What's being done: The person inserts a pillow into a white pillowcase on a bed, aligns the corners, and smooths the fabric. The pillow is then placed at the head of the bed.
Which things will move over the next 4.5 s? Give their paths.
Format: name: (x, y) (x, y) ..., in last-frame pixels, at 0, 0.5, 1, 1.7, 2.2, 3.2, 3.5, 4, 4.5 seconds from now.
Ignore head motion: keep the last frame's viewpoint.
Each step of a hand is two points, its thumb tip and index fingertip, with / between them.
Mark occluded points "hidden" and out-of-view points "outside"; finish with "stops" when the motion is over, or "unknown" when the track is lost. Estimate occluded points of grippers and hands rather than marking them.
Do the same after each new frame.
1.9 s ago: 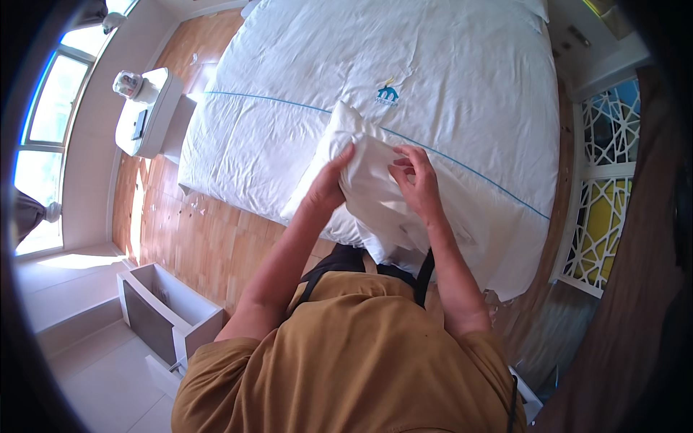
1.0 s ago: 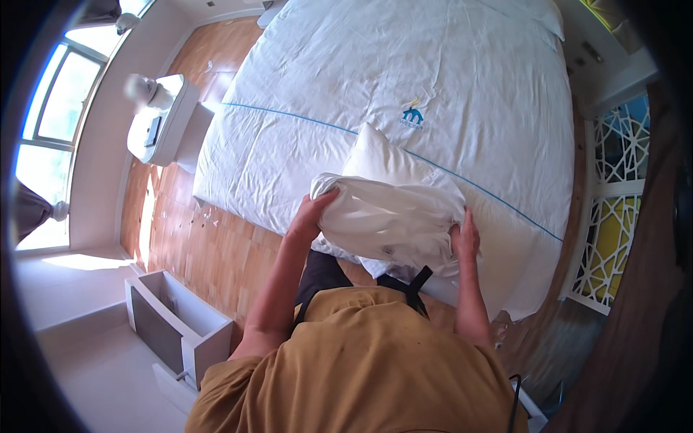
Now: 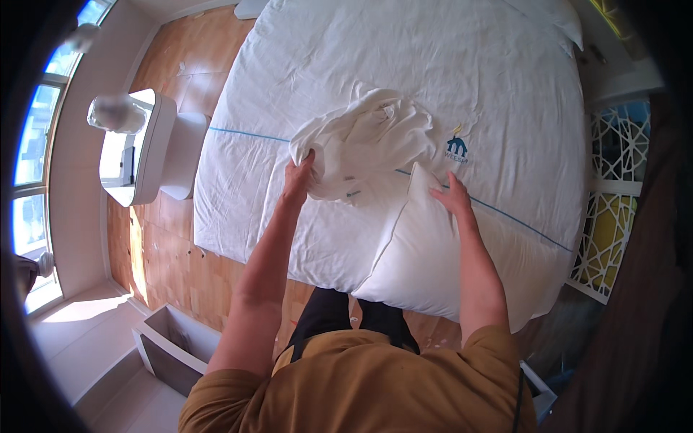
white pillowcase: (363, 141) (357, 141) (351, 175) (357, 195) (353, 183) (338, 169) (335, 170) (329, 174) (344, 172)
cream-white pillow: (449, 254) (449, 254) (449, 254) (447, 262) (425, 255) (383, 243) (379, 241) (380, 242) (384, 240)
left hand: (312, 150)/(313, 149) (299, 148)/(303, 145) (305, 176)/(305, 175) (321, 193)/(317, 188) (318, 197)/(316, 194) (304, 205)/(315, 211) (300, 205)/(313, 207) (306, 215)/(313, 208) (341, 224)/(324, 207)
right hand: (432, 190)/(450, 169) (351, 207)/(344, 174) (355, 254)/(357, 250) (424, 204)/(440, 186) (443, 203)/(447, 185) (340, 212)/(345, 200) (331, 205)/(328, 194) (330, 208)/(323, 199) (338, 204)/(335, 196)

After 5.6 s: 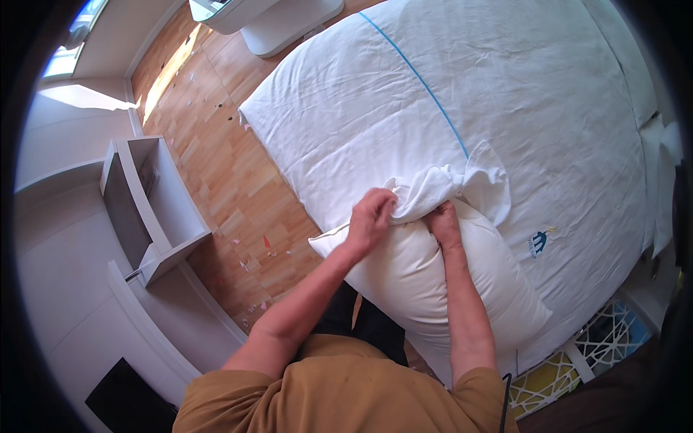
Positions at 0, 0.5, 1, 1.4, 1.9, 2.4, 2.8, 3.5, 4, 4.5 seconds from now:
white pillowcase: (449, 186) (451, 184) (451, 181) (459, 183) (457, 182) (378, 177) (381, 198) (391, 214) (392, 214) (387, 221)
cream-white pillow: (435, 268) (437, 271) (440, 270) (445, 275) (445, 267) (483, 241) (483, 220) (486, 222) (482, 223) (480, 228)
left hand: (391, 203)/(395, 198) (395, 184)/(398, 183) (397, 184)/(401, 182) (396, 198)/(407, 186) (389, 200)/(395, 188) (365, 198)/(370, 184) (378, 198)/(379, 194) (374, 228)/(384, 213) (375, 181)/(385, 177) (379, 207)/(358, 179)
right hand: (417, 205)/(419, 193) (413, 210)/(411, 197) (414, 207)/(409, 193) (434, 213)/(442, 192) (509, 259)/(509, 266) (555, 183)/(565, 187) (368, 237)/(372, 219) (401, 209)/(401, 206) (423, 210)/(426, 208) (372, 256)/(385, 236)

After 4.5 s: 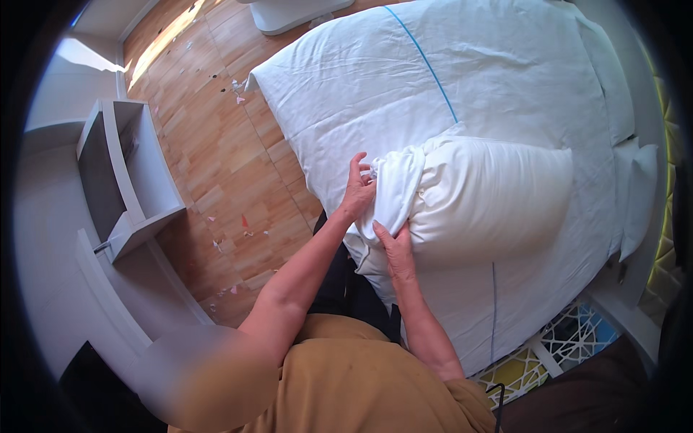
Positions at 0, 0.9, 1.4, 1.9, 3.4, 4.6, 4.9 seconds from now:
white pillowcase: (392, 193) (375, 162) (370, 163) (371, 172) (372, 177) (375, 173) (375, 170)
cream-white pillow: (476, 204) (471, 196) (465, 196) (468, 195) (470, 195) (468, 193) (468, 189)
left hand: (384, 179)/(365, 153) (354, 193)/(349, 185) (356, 197)/(356, 192) (373, 224)/(375, 218) (362, 211)/(359, 208) (363, 229)/(361, 227) (366, 214)/(367, 212)
right hand: (378, 223)/(388, 207) (375, 271)/(361, 250) (409, 222)/(397, 210) (394, 222)/(391, 202) (385, 222)/(390, 211) (377, 234)/(383, 221) (368, 235)/(378, 218)

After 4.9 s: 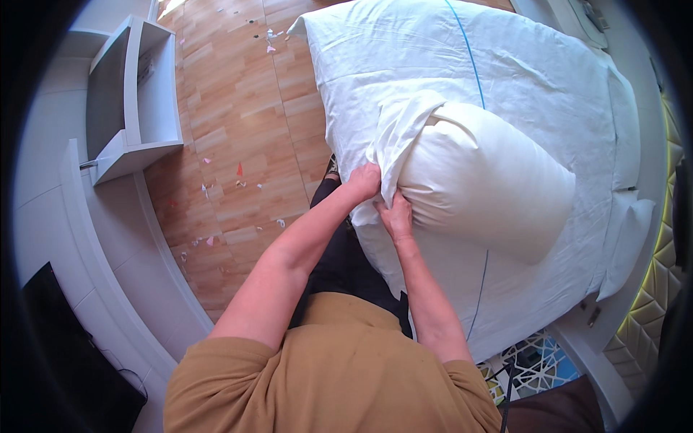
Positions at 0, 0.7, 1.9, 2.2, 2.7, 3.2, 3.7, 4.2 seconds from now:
white pillowcase: (396, 139) (393, 147) (392, 154) (392, 154) (396, 151) (389, 148) (392, 140) (402, 174)
cream-white pillow: (482, 179) (482, 178) (484, 181) (483, 180) (485, 178) (484, 179) (484, 180) (497, 188)
left hand: (377, 180)/(376, 179) (358, 186)/(349, 183) (394, 221)/(394, 216) (393, 200)/(397, 196) (403, 206)/(404, 203) (400, 211)/(397, 206) (415, 184)/(409, 165) (378, 223)/(381, 211)
right hand: (376, 200)/(389, 186) (402, 195)/(411, 183) (400, 206)/(406, 197) (409, 209)/(418, 197) (417, 205)/(425, 196) (410, 205)/(418, 194) (409, 202)/(419, 188) (433, 218)/(432, 208)

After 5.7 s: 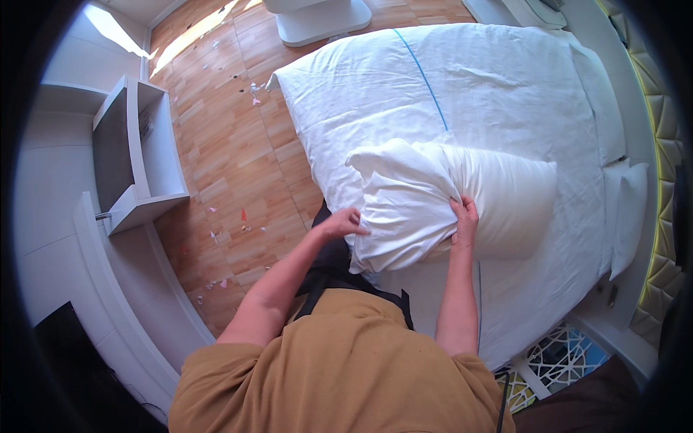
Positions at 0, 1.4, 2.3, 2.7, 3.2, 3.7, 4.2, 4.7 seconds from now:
white pillowcase: (401, 204) (390, 191) (401, 204) (402, 205) (411, 207) stops
cream-white pillow: (476, 204) (474, 187) stops
left hand: (368, 231)/(361, 218) (430, 192)/(433, 171) (387, 163)/(383, 167) (402, 180)/(400, 175) (409, 173)/(414, 155) (404, 186)/(412, 169) (404, 171)/(406, 155) (402, 168)/(404, 158)
right hand: (451, 200)/(458, 197) (413, 150)/(418, 140) (412, 164)/(417, 149) (413, 159)/(420, 157) (430, 155)/(430, 148) (405, 150)/(405, 147) (427, 154)/(425, 153) (401, 142)/(398, 143)

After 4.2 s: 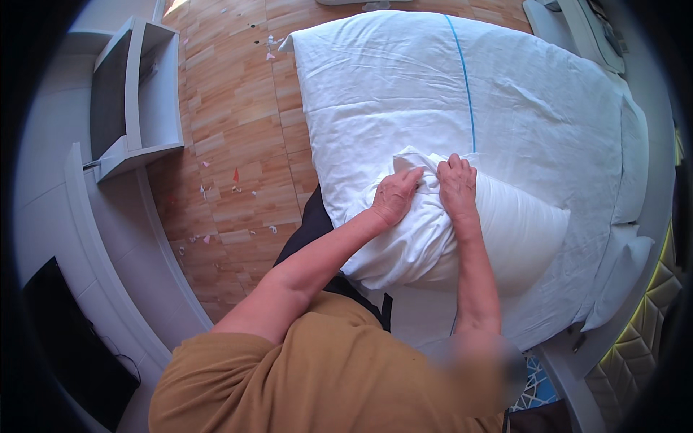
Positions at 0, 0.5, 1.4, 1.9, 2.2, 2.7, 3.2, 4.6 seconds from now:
white pillowcase: (409, 227) (407, 226) (396, 225) (393, 230) (393, 233) (399, 251) (415, 273) (408, 270)
cream-white pillow: (485, 229) (485, 226) (482, 228) (482, 234) (482, 236) (487, 259) (486, 285) (488, 277)
left hand: (413, 186)/(421, 170) (411, 184)/(417, 173) (406, 173)/(395, 181) (401, 194)/(402, 180) (411, 198)/(414, 185) (415, 248)/(413, 223) (389, 310)/(392, 292) (379, 277)/(395, 256)
right hand: (443, 174)/(442, 172) (418, 151)/(415, 149) (429, 172)/(427, 174) (430, 176)/(428, 178) (431, 180)/(433, 175) (445, 209)/(463, 195) (464, 248)/(467, 253) (449, 279)/(449, 275)

